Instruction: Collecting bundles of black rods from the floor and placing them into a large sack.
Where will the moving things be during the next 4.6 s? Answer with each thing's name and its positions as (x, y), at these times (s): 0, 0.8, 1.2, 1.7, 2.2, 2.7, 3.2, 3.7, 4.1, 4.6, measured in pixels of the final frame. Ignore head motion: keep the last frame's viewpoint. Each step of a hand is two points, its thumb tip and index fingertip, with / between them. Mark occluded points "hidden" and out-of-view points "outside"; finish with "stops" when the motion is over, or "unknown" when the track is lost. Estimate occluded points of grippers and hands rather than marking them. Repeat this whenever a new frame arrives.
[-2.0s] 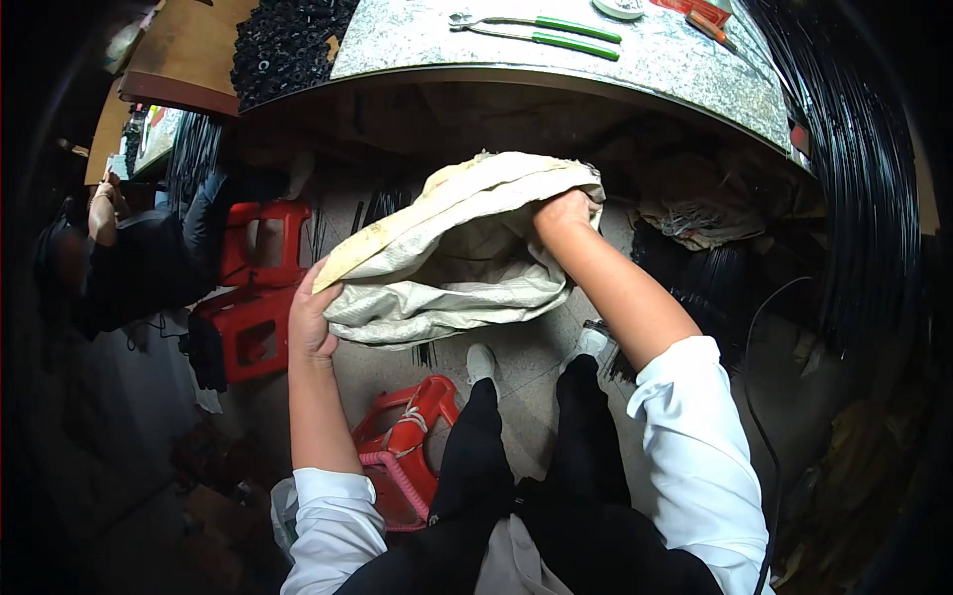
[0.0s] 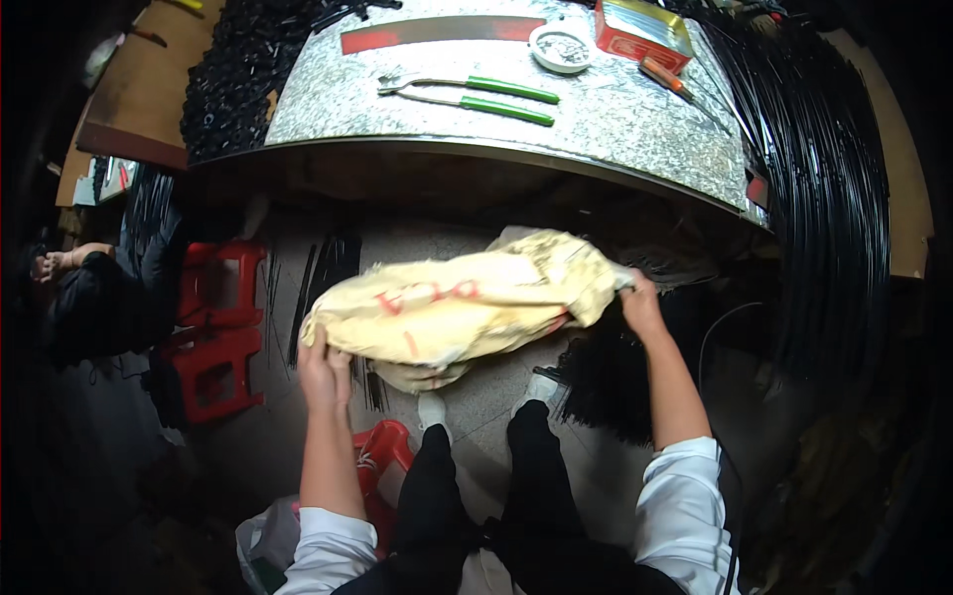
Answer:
yellow woven sack: (462, 305) (515, 232) (520, 240) (562, 236) (598, 234) (511, 236) (484, 274) (403, 308) (326, 306) (380, 343)
left hand: (323, 327)/(321, 309) (508, 223)/(496, 201) (659, 251)/(669, 221) (521, 247)/(494, 227) (550, 202)/(527, 195) (383, 247)/(387, 246) (285, 273)/(300, 275) (301, 359)/(319, 342) (250, 401)/(253, 378) (269, 408)/(292, 406)
right hand: (623, 290)/(616, 276) (602, 256)/(612, 240) (625, 227)/(614, 215) (676, 209)/(660, 196) (661, 226)/(652, 215) (625, 262)/(620, 257) (602, 206)/(588, 210) (498, 372)/(478, 379) (467, 366)/(464, 372) (438, 331)/(444, 314)

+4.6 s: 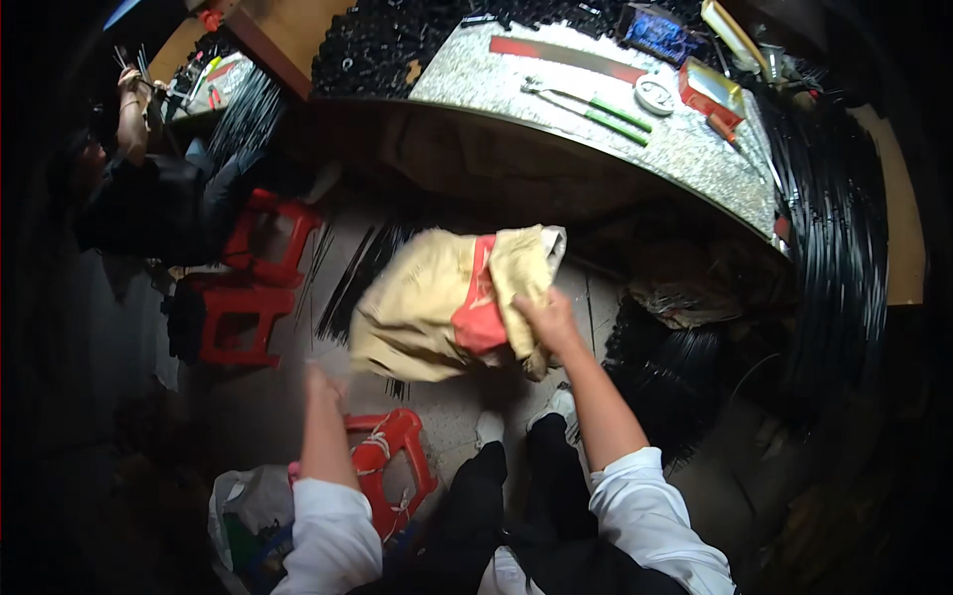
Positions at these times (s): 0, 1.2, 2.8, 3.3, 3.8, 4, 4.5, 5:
yellow woven sack: (454, 302) (516, 346) (485, 343) (460, 328) (463, 368) (457, 362) (477, 314) (493, 314)
left hand: (306, 350)/(328, 357) (449, 343)/(460, 340) (402, 319)/(416, 326) (428, 354)/(427, 348) (417, 356)/(413, 352) (420, 355)/(414, 355) (488, 347)/(482, 338) (502, 367)/(498, 356)
right hand: (514, 300)/(518, 289) (576, 368)/(607, 330) (534, 447)/(522, 435) (498, 419)/(482, 391) (493, 430)/(490, 399) (522, 462)/(515, 436) (615, 475)/(621, 455) (614, 474)/(616, 458)

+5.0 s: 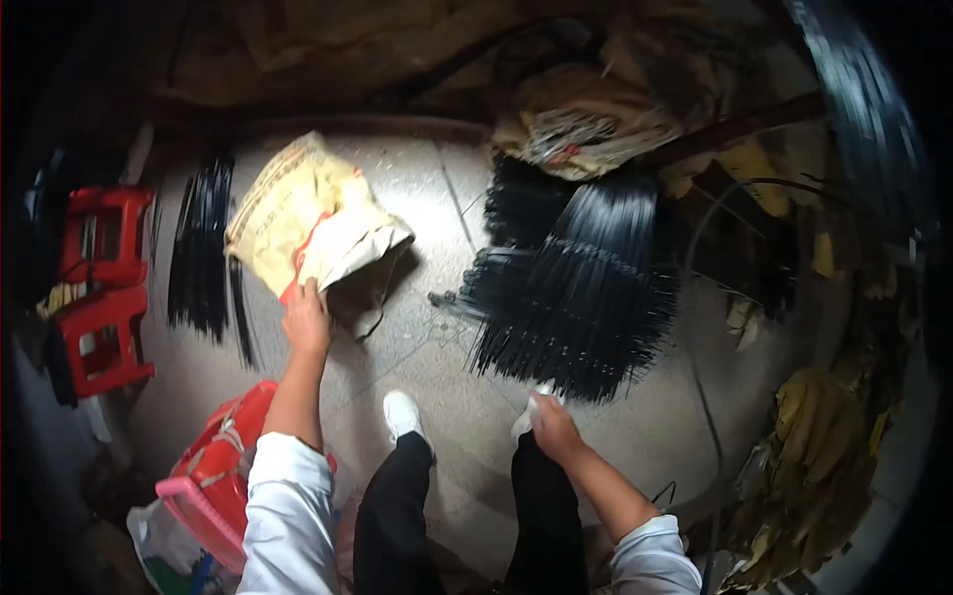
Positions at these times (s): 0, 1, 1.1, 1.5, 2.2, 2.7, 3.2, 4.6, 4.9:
yellow woven sack: (317, 226) (330, 243) stops
large bundle of black rods: (588, 283) (607, 280) (610, 282) (621, 280) (615, 286) (622, 290) (589, 319) (354, 278) (351, 278)
left hand: (325, 293)/(315, 278) (549, 301)/(514, 275) (557, 301)/(515, 279) (576, 310)/(531, 288) (583, 314)/(554, 304) (609, 346)/(577, 317) (628, 419)/(584, 398) (341, 282)/(320, 294) (391, 280)/(365, 282)
right hand: (540, 418)/(536, 393) (633, 311)/(652, 319) (634, 310)/(647, 319) (623, 312)/(636, 315) (620, 309)/(597, 315) (646, 315)/(608, 314) (645, 368)/(625, 367) (474, 295)/(476, 266) (605, 248)/(617, 217)

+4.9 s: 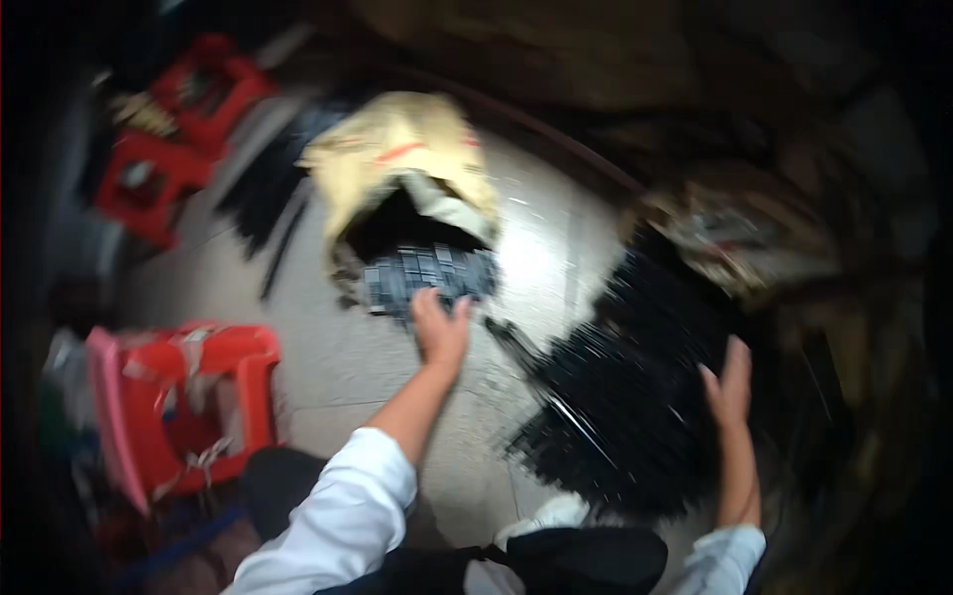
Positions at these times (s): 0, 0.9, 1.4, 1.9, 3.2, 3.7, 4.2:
yellow woven sack: (405, 178) (399, 183) (411, 242) (413, 249) (424, 249) (404, 251) (396, 247)
large bundle of black rods: (424, 265) (479, 339) stops
medium bundle of black rods: (625, 394) (625, 394) (625, 394) (625, 394) (646, 396) (631, 379) (642, 406)
left hand: (461, 300)/(431, 288) (379, 231)/(369, 228) (408, 281)/(382, 264) (442, 296)/(472, 285) (411, 274)/(436, 253) (411, 278)/(437, 252) (421, 280)/(447, 252)
right hand: (707, 370)/(732, 339) (623, 471)/(679, 415) (634, 456)/(685, 412) (644, 454)/(685, 403) (632, 452)/(672, 398) (646, 446)/(671, 407) (685, 476)/(706, 434)

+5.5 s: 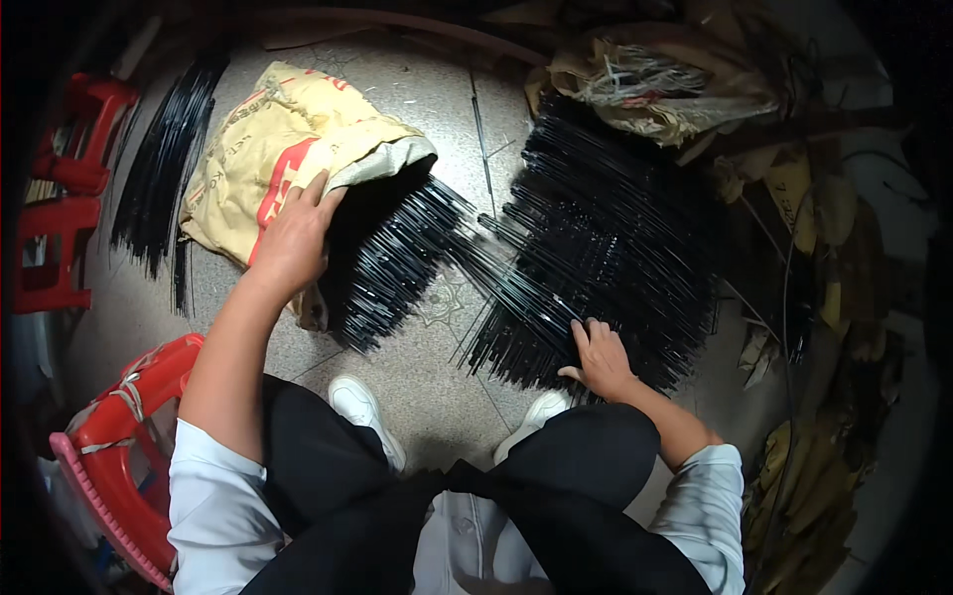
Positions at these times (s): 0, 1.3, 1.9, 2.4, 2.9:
yellow woven sack: (298, 176) (313, 169) (317, 167) (301, 170) (281, 180)
small bundle of black rods: (533, 305) (562, 295) (552, 297) (579, 288) (463, 264)
left hand: (308, 244)/(337, 188) (299, 212)/(320, 165) (298, 212)/(322, 164) (297, 216)/(317, 167) (270, 232)/(297, 200)
right hand: (566, 365)/(575, 315) (619, 334)/(642, 280) (630, 322)/(637, 281) (662, 337)/(665, 295) (584, 325)/(571, 277)

